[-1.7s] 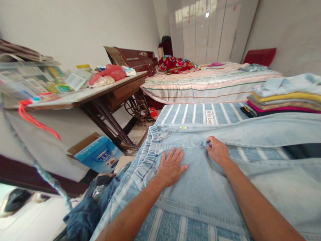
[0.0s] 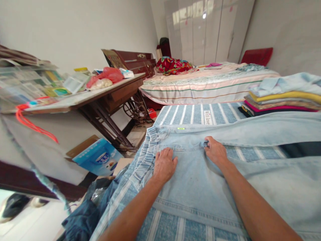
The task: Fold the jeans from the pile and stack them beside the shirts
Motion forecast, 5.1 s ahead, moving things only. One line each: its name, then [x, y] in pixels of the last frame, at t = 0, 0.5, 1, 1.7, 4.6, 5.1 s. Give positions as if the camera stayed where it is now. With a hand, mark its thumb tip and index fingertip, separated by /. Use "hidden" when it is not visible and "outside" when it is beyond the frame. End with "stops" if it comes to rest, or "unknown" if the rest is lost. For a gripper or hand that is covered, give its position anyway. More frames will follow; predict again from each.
light blue jeans: [212, 161] [211, 159] [210, 160] [211, 157] [217, 160] [219, 161]
left hand: [176, 158]/[174, 151] [175, 157]/[169, 149] [181, 156]/[177, 148] [199, 158]/[203, 150] [207, 157]/[206, 148] [208, 158]/[208, 149]

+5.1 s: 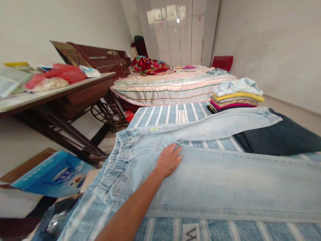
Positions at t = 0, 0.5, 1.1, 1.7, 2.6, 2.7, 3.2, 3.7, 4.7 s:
left hand: [181, 157]/[181, 148] [181, 157]/[181, 149] [178, 157]/[180, 150] [167, 167]/[159, 155] [156, 167]/[145, 158] [152, 167]/[140, 159] [151, 167]/[138, 160] [149, 170]/[137, 161] [147, 168]/[138, 159]

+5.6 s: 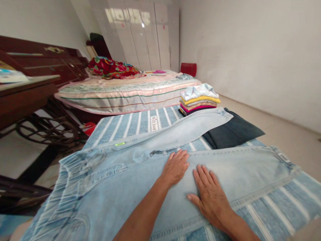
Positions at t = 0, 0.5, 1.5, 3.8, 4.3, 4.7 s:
left hand: [187, 164]/[189, 156] [206, 166]/[208, 158] [210, 170]/[207, 157] [127, 220]/[116, 202] [122, 227]/[110, 208] [107, 223]/[93, 211]
right hand: [187, 196]/[194, 173] [201, 188]/[208, 168] [223, 168]/[231, 157] [186, 216]/[181, 185] [169, 238]/[162, 207] [170, 235]/[165, 205]

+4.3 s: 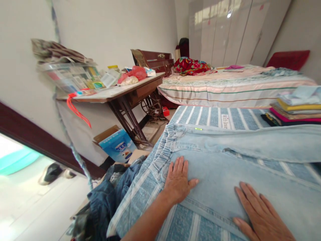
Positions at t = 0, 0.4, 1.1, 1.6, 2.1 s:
left hand: [197, 179]/[187, 162] [187, 170]/[177, 158] [182, 154]/[179, 150] [179, 153]/[178, 150] [179, 155]/[178, 149]
right hand: [236, 219]/[237, 191] [235, 218]/[235, 192] [233, 212]/[233, 189] [211, 141]/[209, 136] [197, 125]/[198, 128]

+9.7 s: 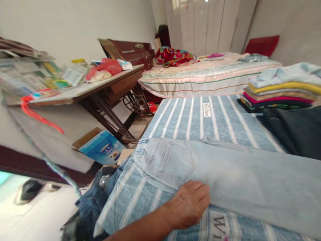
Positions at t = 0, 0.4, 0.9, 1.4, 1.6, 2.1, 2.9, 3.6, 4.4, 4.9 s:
light blue jeans: [228, 175] [226, 175] [222, 176] [216, 177] [214, 178] [208, 179] [198, 178] [198, 174] [195, 169] [198, 171]
left hand: [206, 205]/[205, 205] [206, 209]/[206, 209] [133, 175]/[135, 174] [138, 171]/[140, 168] [139, 171]/[140, 167] [141, 171]/[141, 166] [140, 167]/[136, 169] [145, 154]/[141, 146] [149, 147]/[152, 145] [148, 146]/[151, 144]

